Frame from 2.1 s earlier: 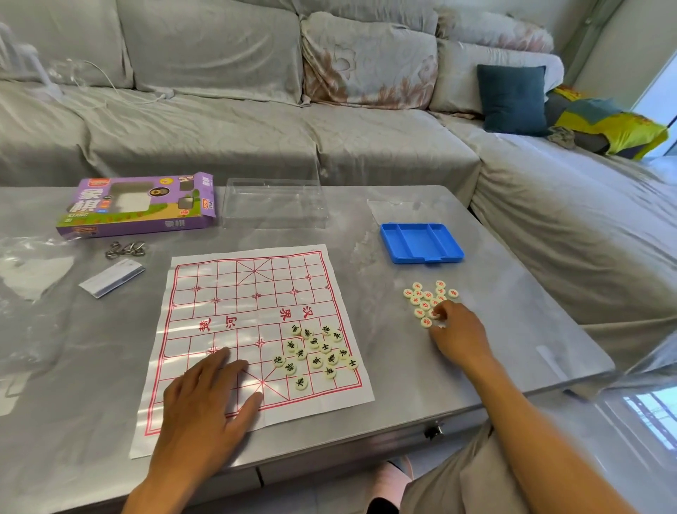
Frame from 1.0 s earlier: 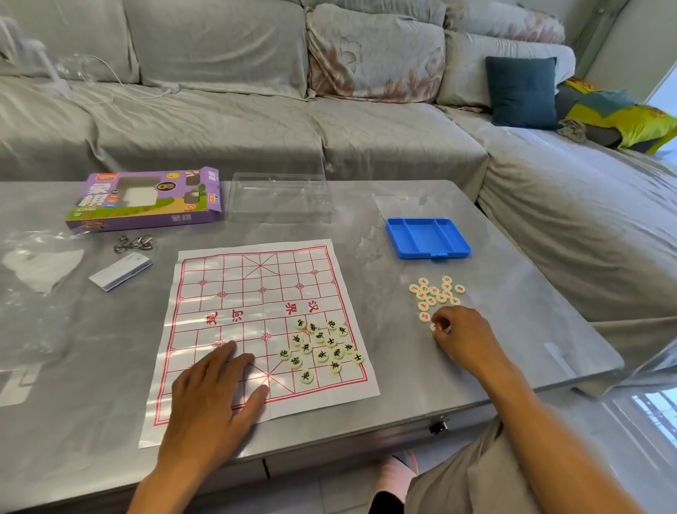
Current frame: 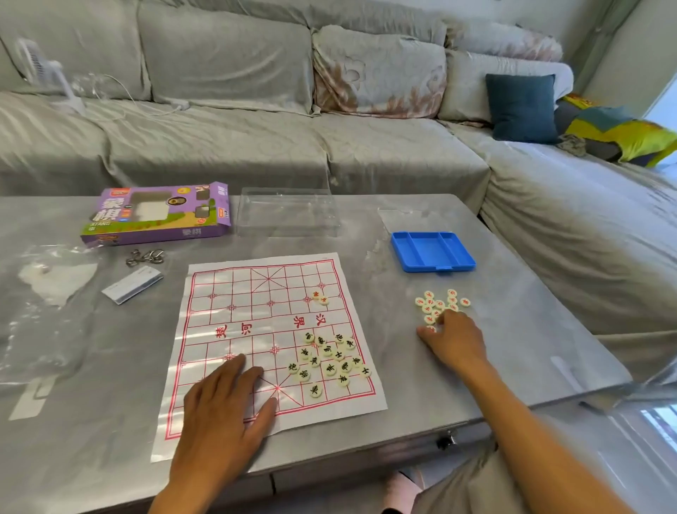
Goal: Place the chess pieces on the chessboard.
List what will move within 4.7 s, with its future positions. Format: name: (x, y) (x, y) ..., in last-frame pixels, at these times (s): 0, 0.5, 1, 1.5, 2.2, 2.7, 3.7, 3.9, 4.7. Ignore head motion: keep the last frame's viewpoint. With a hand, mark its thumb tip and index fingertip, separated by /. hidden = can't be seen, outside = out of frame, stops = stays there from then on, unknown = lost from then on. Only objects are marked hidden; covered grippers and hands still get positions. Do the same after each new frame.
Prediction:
red-lettered chess piece: hidden hidden hidden hidden hidden (358, 285) (317, 290) stops
right hand: (421, 324)/(435, 333) (412, 308)/(415, 313) (290, 295)/(293, 288) (418, 306)/(417, 301) (410, 296)/(409, 294) (356, 283)/(356, 279) (420, 301)/(415, 306) (436, 295)/(431, 283) (411, 316)/(394, 299)

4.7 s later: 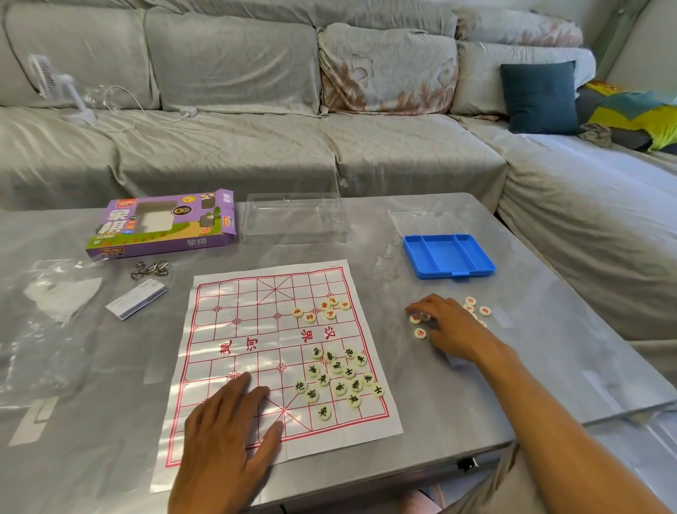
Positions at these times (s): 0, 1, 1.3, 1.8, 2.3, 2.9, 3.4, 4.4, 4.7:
red-lettered chess piece: hidden hidden hidden hidden (382, 325) (338, 314) stops
right hand: (426, 327)/(407, 309) (413, 321)/(409, 312) (352, 315)/(347, 306) (425, 339)/(428, 331) (379, 326)/(383, 322) (476, 309)/(475, 303) (457, 327)/(458, 315) (300, 324)/(290, 320) (314, 318)/(307, 312)

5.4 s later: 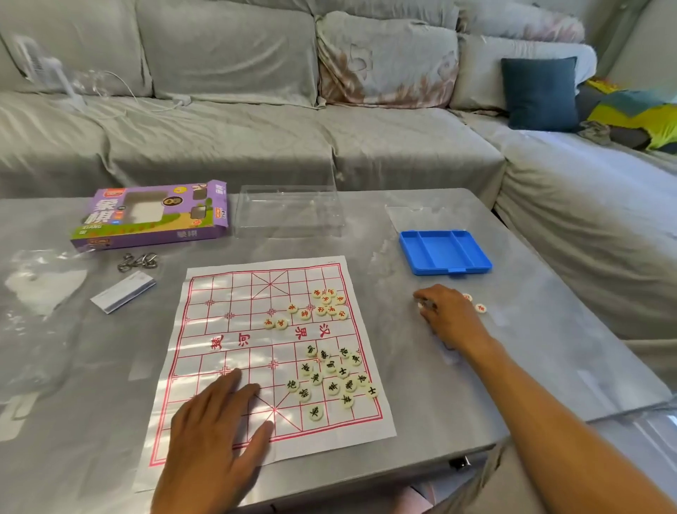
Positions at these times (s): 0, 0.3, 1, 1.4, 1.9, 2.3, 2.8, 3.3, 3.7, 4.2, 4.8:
red-lettered chess piece: hidden (376, 292) (271, 303) stops
red-lettered chess piece: (480, 308) (480, 308) (480, 308) (474, 306) (387, 290) (310, 277) (284, 294) stops
red-lettered chess piece: (468, 298) (468, 298) (468, 298) (468, 298) (461, 305) (388, 303) (293, 299) stops
red-lettered chess piece: hidden (449, 299) (449, 299) (449, 299) (449, 299) (449, 299) (449, 299) (419, 301) (297, 305) (293, 316) (293, 316)
left hand: (271, 418)/(261, 393) (272, 417)/(263, 397) (269, 414)/(256, 402) (273, 415)/(254, 401) (272, 415)/(251, 404) (271, 412)/(260, 402) (269, 412)/(258, 399) (273, 417)/(264, 403) (270, 415)/(262, 405) (264, 424)/(253, 389) (260, 445)/(254, 380)
right hand: (421, 304)/(415, 294) (368, 294)/(362, 284) (373, 278)/(369, 273) (469, 303)/(464, 290) (462, 302)/(462, 306) (310, 279)/(308, 268) (385, 278)/(380, 269) (420, 299)/(414, 294) (299, 295)/(298, 296) (347, 397)/(345, 383) (315, 419)/(319, 388)

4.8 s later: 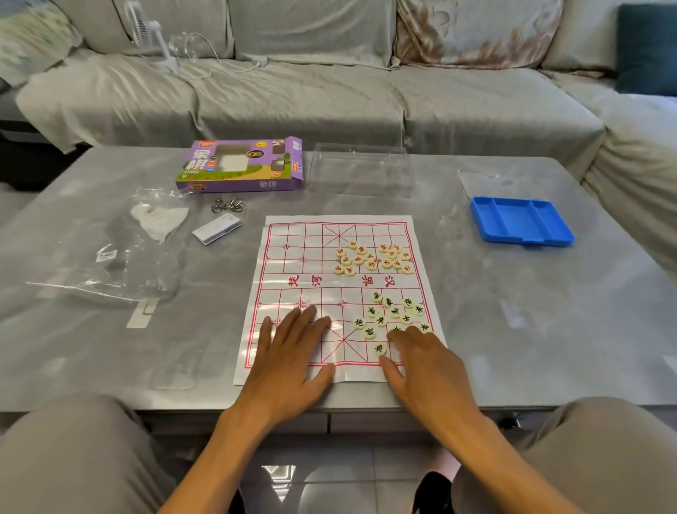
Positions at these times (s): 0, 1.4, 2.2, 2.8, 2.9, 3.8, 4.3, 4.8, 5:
black chariot chess piece: (380, 349) (380, 349) (390, 359) (256, 369) stops
black advisor chess piece: (435, 338) (435, 338) (435, 338) (435, 338) (435, 338) (442, 339) (331, 363) stops
left hand: (333, 362)/(327, 311) (283, 372)/(288, 315) (268, 376)/(267, 325) (266, 381)/(268, 325) (266, 381)/(268, 325) (265, 390)/(270, 331) stops
right hand: (381, 350)/(384, 326) (404, 378)/(410, 345) (379, 360)/(389, 349) (250, 369)/(245, 355) (249, 369)/(246, 355) (434, 340)/(439, 330) (321, 367)/(328, 354) (320, 369)/(326, 352) (378, 335)/(383, 322)

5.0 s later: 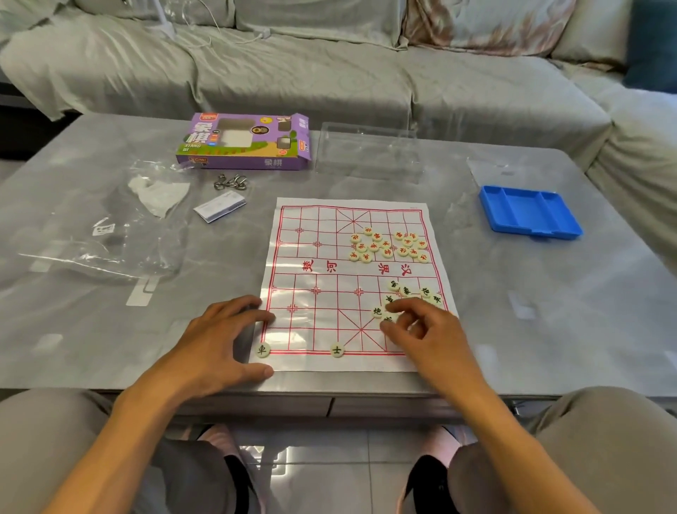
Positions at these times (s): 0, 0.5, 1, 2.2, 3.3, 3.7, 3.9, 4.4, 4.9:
black soldier chess piece: (399, 309) (399, 309) (399, 309) (401, 308) (273, 288) stops
black horse chess piece: (394, 285) (394, 285) (394, 285) (394, 285) (394, 285) (395, 282) (395, 281) (391, 273) (289, 347)
right hand: (390, 320)/(395, 308) (416, 302)/(424, 296) (409, 310)/(421, 304) (394, 306)/(403, 296) (291, 276)/(292, 259) (394, 285)/(380, 276) (385, 284)/(386, 269) (375, 285)/(377, 270) (276, 347)/(286, 331)

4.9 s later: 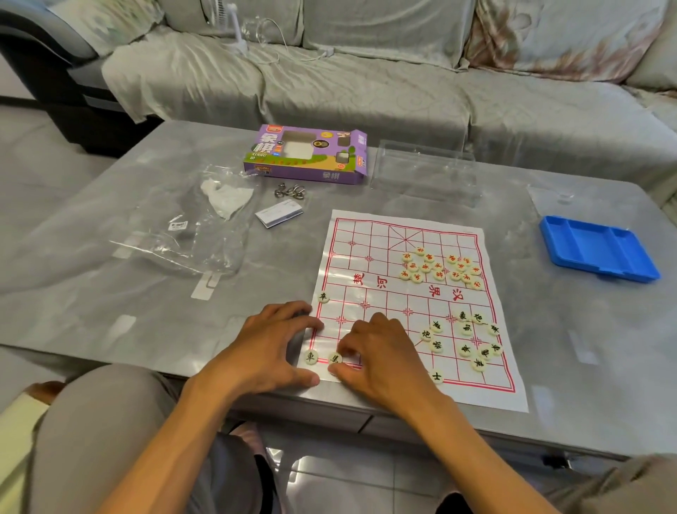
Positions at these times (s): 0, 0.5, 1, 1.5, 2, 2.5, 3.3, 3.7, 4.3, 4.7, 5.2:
black general chess piece: (436, 346) (436, 346) (436, 346) (436, 346) (436, 346) (440, 335) (411, 373) stops
black cannon chess piece: (426, 335) (426, 335) (426, 335) (426, 335) (426, 335) (426, 335) (426, 335) (424, 333) (350, 320) (340, 318) (341, 318)
right hand: (326, 356)/(334, 342) (353, 346)/(356, 329) (431, 335)/(433, 323) (430, 337)/(436, 323) (431, 334)/(438, 323) (433, 334)/(437, 320) (406, 371)/(403, 355) (421, 327)/(430, 320) (341, 315)/(347, 303) (335, 313)/(342, 302) (473, 370)/(475, 356)

